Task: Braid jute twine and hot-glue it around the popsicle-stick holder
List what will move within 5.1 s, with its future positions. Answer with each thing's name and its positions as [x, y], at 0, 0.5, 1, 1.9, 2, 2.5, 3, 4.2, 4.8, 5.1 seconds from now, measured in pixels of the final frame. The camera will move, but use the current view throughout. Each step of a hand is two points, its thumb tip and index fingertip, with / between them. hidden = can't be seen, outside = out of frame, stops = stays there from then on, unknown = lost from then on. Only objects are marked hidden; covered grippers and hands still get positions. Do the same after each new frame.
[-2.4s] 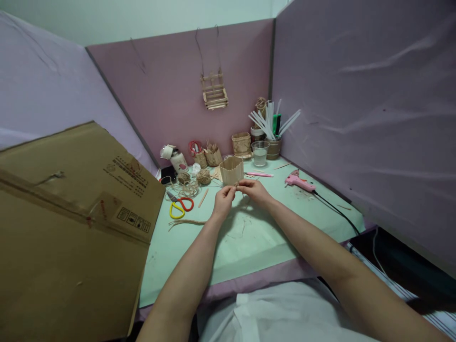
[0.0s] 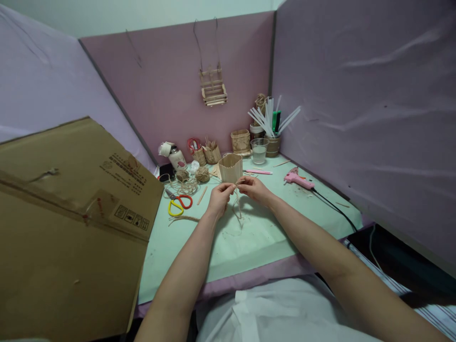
left hand: [237, 185]/[235, 187] [236, 184]/[235, 188] [226, 182]/[226, 185] [228, 183]/[225, 179] [227, 183]/[225, 179] [229, 184]/[226, 182] [234, 189]/[231, 189] [235, 188]/[234, 191] stops
right hand: [237, 187]/[238, 184] [236, 186]/[238, 185] [235, 186]/[236, 187] [229, 181]/[230, 184] [229, 183]/[231, 187] [229, 188]/[231, 190] [235, 182]/[237, 181] stops

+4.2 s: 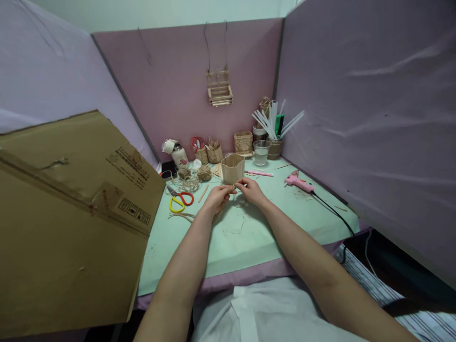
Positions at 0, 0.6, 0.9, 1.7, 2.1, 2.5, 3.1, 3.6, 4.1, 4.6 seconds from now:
left hand: [237, 187]/[236, 190] [236, 187]/[236, 192] [235, 187]/[235, 191] [231, 187]/[233, 189] [232, 187]/[234, 189] [231, 187]/[232, 189] [234, 184]/[233, 185] [233, 186]/[231, 187] [234, 183]/[231, 187] [227, 188]/[228, 190]

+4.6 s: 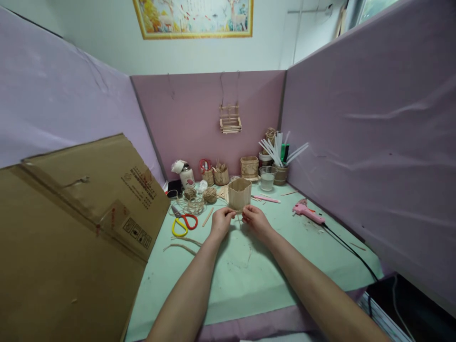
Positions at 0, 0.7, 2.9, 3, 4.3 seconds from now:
red and yellow handled scissors: [182, 221] [182, 221] [172, 214] [177, 208] [260, 242]
braided jute twine: [237, 215] [239, 216] hidden [243, 224] [240, 220]
right hand: [241, 207]/[244, 213] [248, 202]/[247, 203] [180, 216]/[181, 211] [190, 211]/[191, 207] [257, 239]/[263, 246]

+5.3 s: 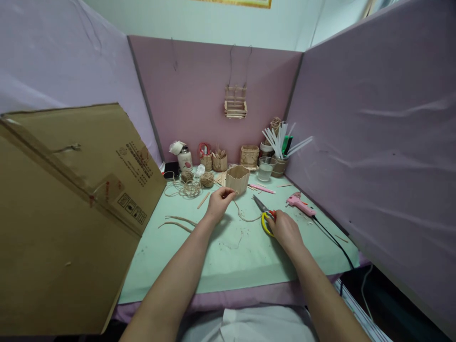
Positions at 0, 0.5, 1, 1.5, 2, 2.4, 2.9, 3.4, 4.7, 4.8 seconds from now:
red and yellow handled scissors: [266, 214] [271, 223] stops
braided jute twine: [234, 200] [238, 199] [239, 199] [241, 199] [241, 204] [224, 209] [225, 208] [225, 210] [237, 207] [231, 200]
left hand: [236, 193]/[235, 193] [236, 195]/[238, 197] [239, 195]/[239, 197] [241, 197]/[241, 198] [243, 202]/[241, 197] [218, 204]/[217, 209] [191, 201]/[192, 206] [185, 201]/[182, 199] [238, 203]/[237, 208] [233, 199]/[232, 203]
right hand: [270, 217]/[273, 218] [239, 196]/[240, 198] [243, 194]/[245, 196] [245, 194]/[245, 195] [242, 196]/[245, 199] [276, 185]/[277, 191] [281, 186]/[283, 194] [262, 191]/[261, 194] [250, 202]/[250, 207] [257, 206]/[259, 209]

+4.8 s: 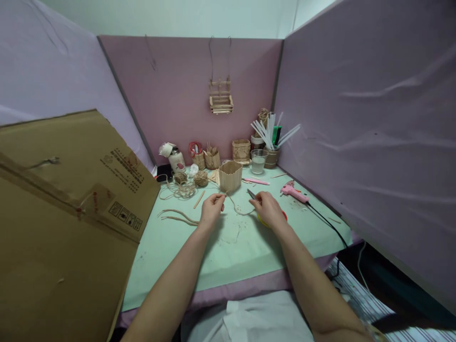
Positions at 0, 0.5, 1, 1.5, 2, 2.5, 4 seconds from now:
red and yellow handled scissors: [265, 211] [265, 206] [247, 205] [240, 211] [241, 211] [246, 206] [258, 219]
braided jute twine: [225, 197] [223, 196] [218, 196] [220, 197] [222, 198] [224, 198] [216, 197]
left hand: [227, 195]/[227, 199] [224, 192]/[223, 195] [220, 190]/[219, 192] [224, 198]/[226, 200] [227, 198]/[227, 202] [227, 195]/[228, 195] [220, 191]/[218, 192]
right hand: [251, 200]/[254, 202] [269, 210]/[273, 214] [245, 214]/[250, 205] [241, 216]/[245, 207] [241, 216]/[246, 212] [245, 208]/[255, 212] [229, 184]/[247, 160]

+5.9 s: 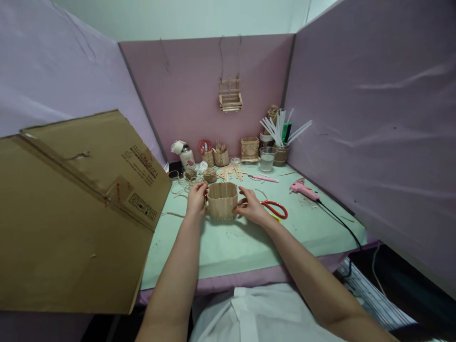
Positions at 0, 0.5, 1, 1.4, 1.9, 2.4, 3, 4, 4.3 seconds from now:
braided jute twine: [205, 192] [204, 189] [208, 183] [211, 180] [218, 201] [233, 220] [224, 202] stops
left hand: [210, 182]/[207, 185] [205, 180]/[202, 183] [208, 180]/[205, 181] [209, 177]/[206, 179] [221, 203]/[219, 201] [239, 217]/[235, 219] [214, 202]/[212, 201] [227, 211]/[231, 210] [226, 211]/[230, 211]
right hand: [235, 210]/[236, 187] [226, 207]/[233, 192] [216, 216]/[228, 190] [230, 218]/[236, 192] [243, 206]/[244, 196] [237, 219]/[233, 215] [238, 216]/[236, 211] [241, 199]/[237, 192] [237, 204]/[232, 193]

